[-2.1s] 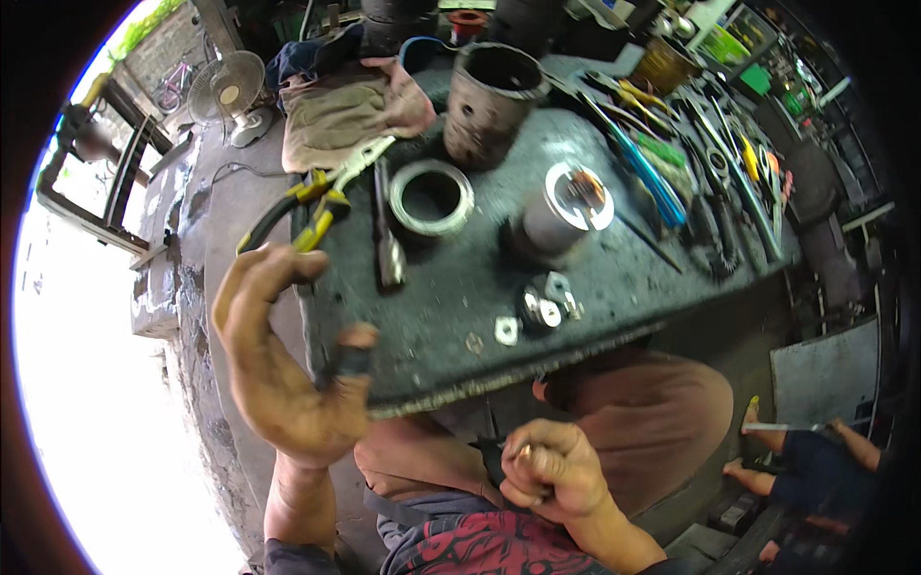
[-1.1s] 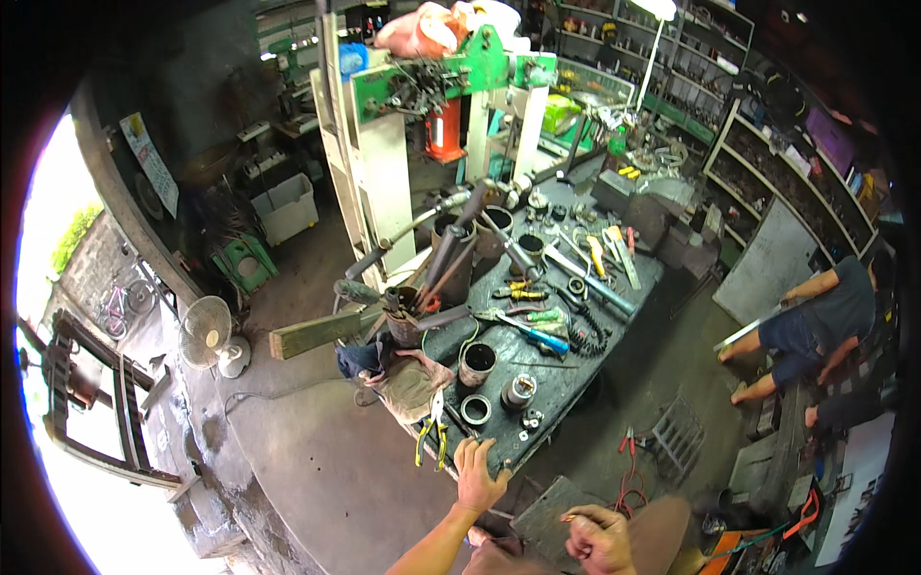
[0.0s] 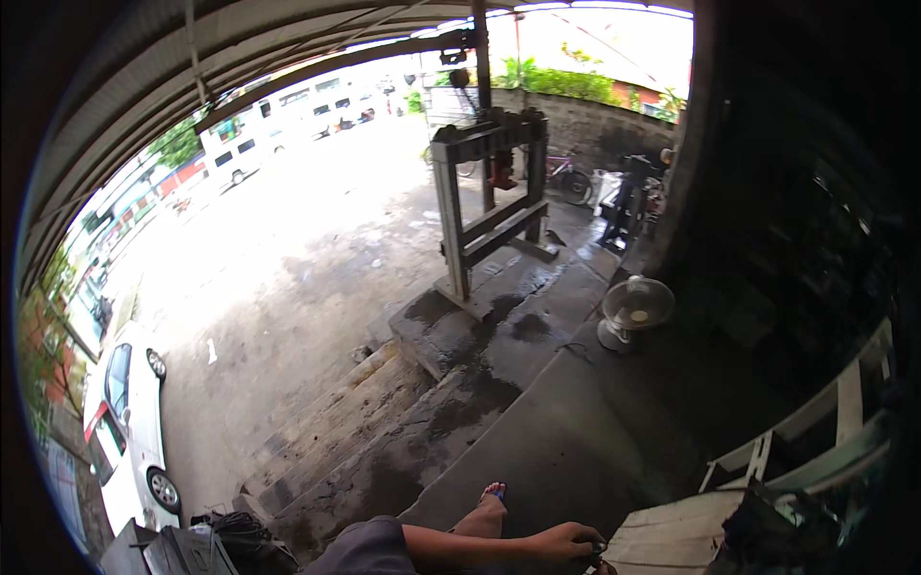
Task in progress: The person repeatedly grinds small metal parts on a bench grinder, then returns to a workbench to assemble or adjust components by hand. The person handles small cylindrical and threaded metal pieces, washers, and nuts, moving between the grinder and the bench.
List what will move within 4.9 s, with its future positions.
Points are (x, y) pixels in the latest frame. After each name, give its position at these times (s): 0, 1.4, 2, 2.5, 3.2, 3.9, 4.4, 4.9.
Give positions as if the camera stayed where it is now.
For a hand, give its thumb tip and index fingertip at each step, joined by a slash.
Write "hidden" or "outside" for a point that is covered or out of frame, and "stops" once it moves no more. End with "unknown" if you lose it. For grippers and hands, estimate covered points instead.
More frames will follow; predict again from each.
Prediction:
small copper threaded bolt: hidden hidden (597, 188) (603, 174) (609, 161) (616, 167) stops
left hand: (587, 548)/(600, 545) (570, 231)/(568, 235) (557, 202)/(555, 206) (549, 209)/(550, 212) (608, 160)/(608, 161) (615, 165)/(615, 167) stops
right hand: (605, 563)/(596, 559) (574, 234)/(570, 236) (600, 188)/(598, 190) (613, 186)/(613, 189) (638, 186)/(633, 187) (617, 166)/(617, 168) stops

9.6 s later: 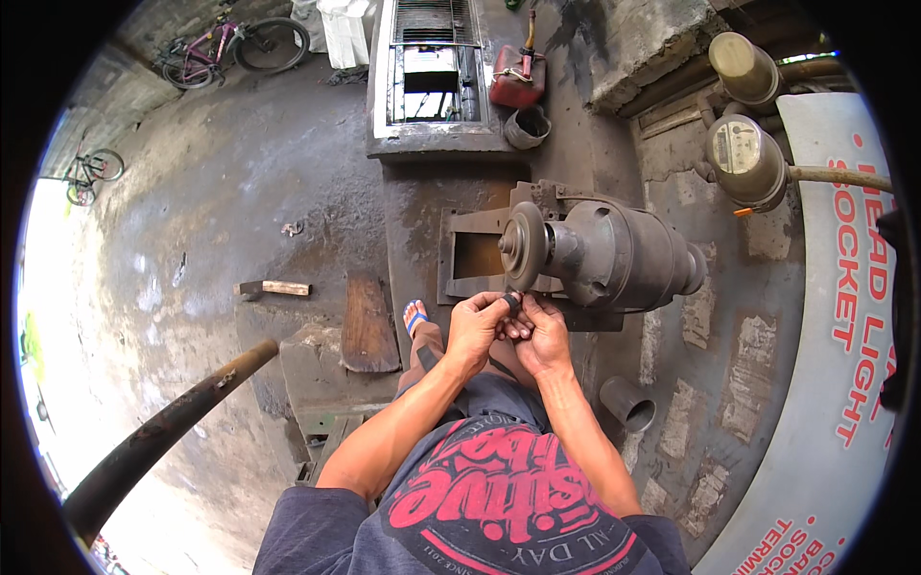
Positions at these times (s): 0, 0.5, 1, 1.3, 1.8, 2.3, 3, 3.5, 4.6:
small copper threaded bolt: (520, 295) (519, 293) (519, 294) (534, 310) (548, 341) (546, 346) (520, 320) (506, 293) (510, 299)
left hand: (512, 296)/(514, 300) (510, 296)/(514, 300) (511, 295)/(515, 301) (526, 315)/(525, 315) (541, 361)/(540, 340) (526, 349)/(533, 335) (500, 320)/(514, 318) (488, 292)/(501, 295) (499, 310)/(499, 293)
right hand: (531, 291)/(519, 297) (529, 292)/(519, 296) (529, 292)/(519, 296) (549, 306)/(538, 307) (568, 341)/(549, 337) (561, 345)/(544, 342) (532, 326)/(527, 320) (518, 295)/(512, 292) (519, 302)/(511, 298)

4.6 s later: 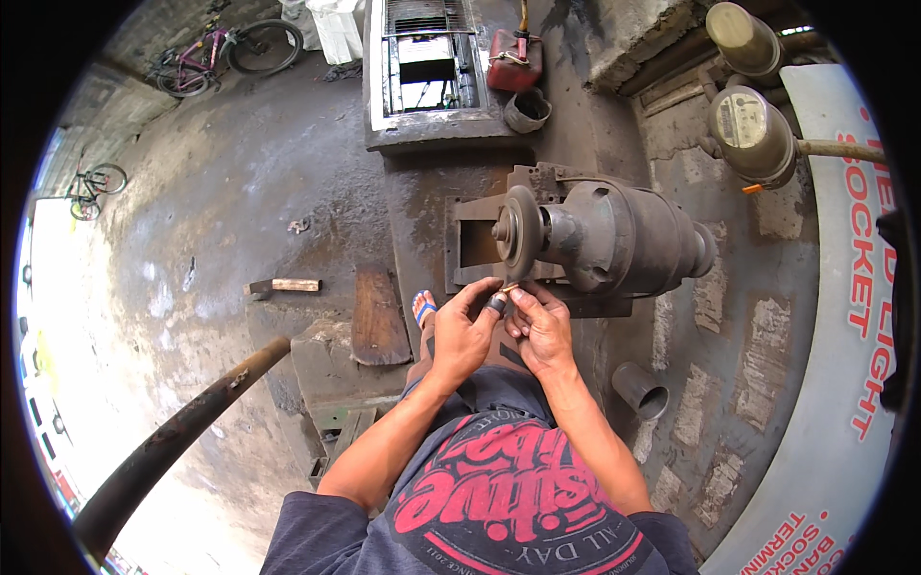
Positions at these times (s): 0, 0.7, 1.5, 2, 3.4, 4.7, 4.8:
small copper threaded bolt: (509, 287) (508, 283) (511, 292) (507, 282) (489, 317) hidden hidden
left hand: (498, 300)/(498, 282) (505, 292)/(504, 282) (508, 304)/(504, 288) (507, 289)/(505, 279) (486, 325)/(493, 314) (521, 346)/(530, 338) (519, 348)/(529, 337)
right hand: (519, 291)/(511, 286) (520, 287)/(513, 282) (520, 294)/(512, 288) (521, 283)/(514, 279) (554, 326)/(533, 300) (538, 356)/(537, 341) (539, 356)/(537, 342)

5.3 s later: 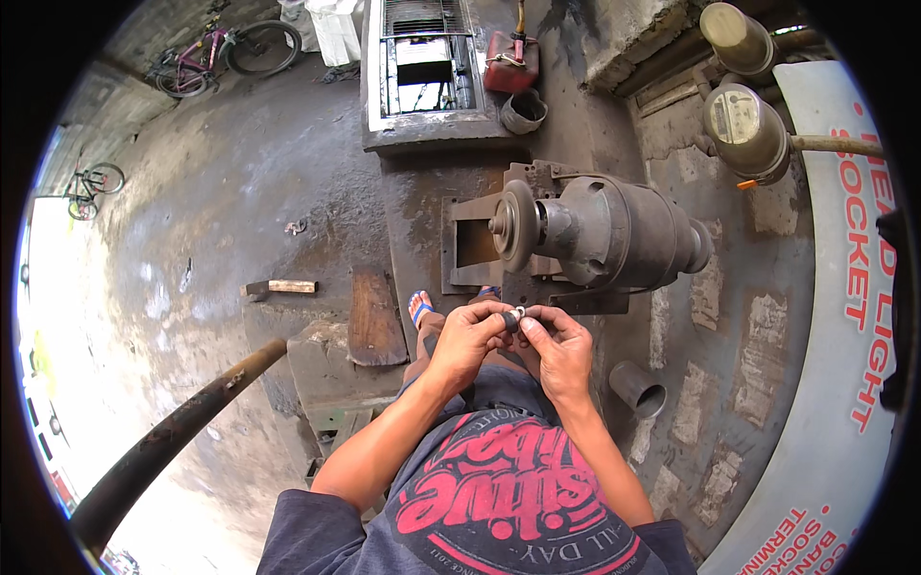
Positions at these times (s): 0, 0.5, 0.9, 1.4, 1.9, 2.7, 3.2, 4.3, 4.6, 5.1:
small metal washer: (518, 312) (508, 274) (512, 274) (500, 297) (493, 325) hidden hidden hidden hidden hidden
left hand: (507, 315)/(516, 314) (497, 281)/(511, 280) (504, 278)/(514, 278) (484, 295)/(500, 297) (471, 323)/(488, 326) (475, 518)/(471, 510) outside outside outside outside
right hand: (526, 319)/(524, 312) (518, 277)/(512, 276) (523, 273)/(518, 272) (596, 297)/(585, 300) (586, 288)/(580, 290) (503, 545)/(494, 543) (430, 561)/(435, 553) outside outside outside

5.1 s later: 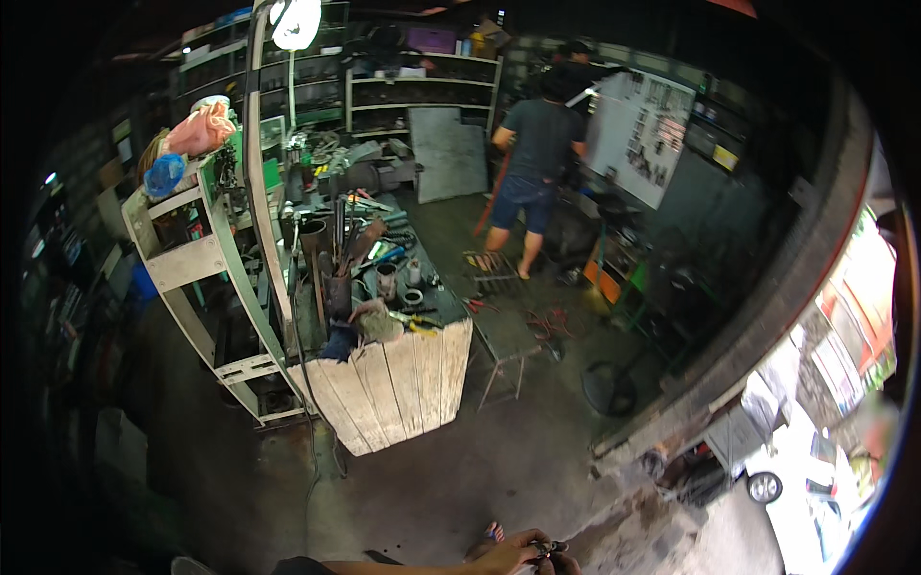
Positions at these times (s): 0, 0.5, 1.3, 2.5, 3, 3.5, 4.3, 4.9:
small copper threaded bolt: hidden (550, 349) hidden (467, 291) (473, 287) stops
small metal washer: hidden (507, 355) hidden (469, 301) (475, 291) (471, 296) hidden hidden
left hand: (542, 549)/(549, 544) (500, 357)/(507, 355) (437, 297)/(439, 304) (473, 303)/(470, 304) (476, 293)/(473, 292) (472, 296)/(465, 298) (479, 298)/(469, 298) (480, 297)/(470, 297)
right hand: (548, 555)/(552, 550) (552, 353)/(556, 347) (432, 245)/(422, 246) (472, 291)/(463, 285) (477, 287)/(469, 282) (475, 289)/(468, 282) stops

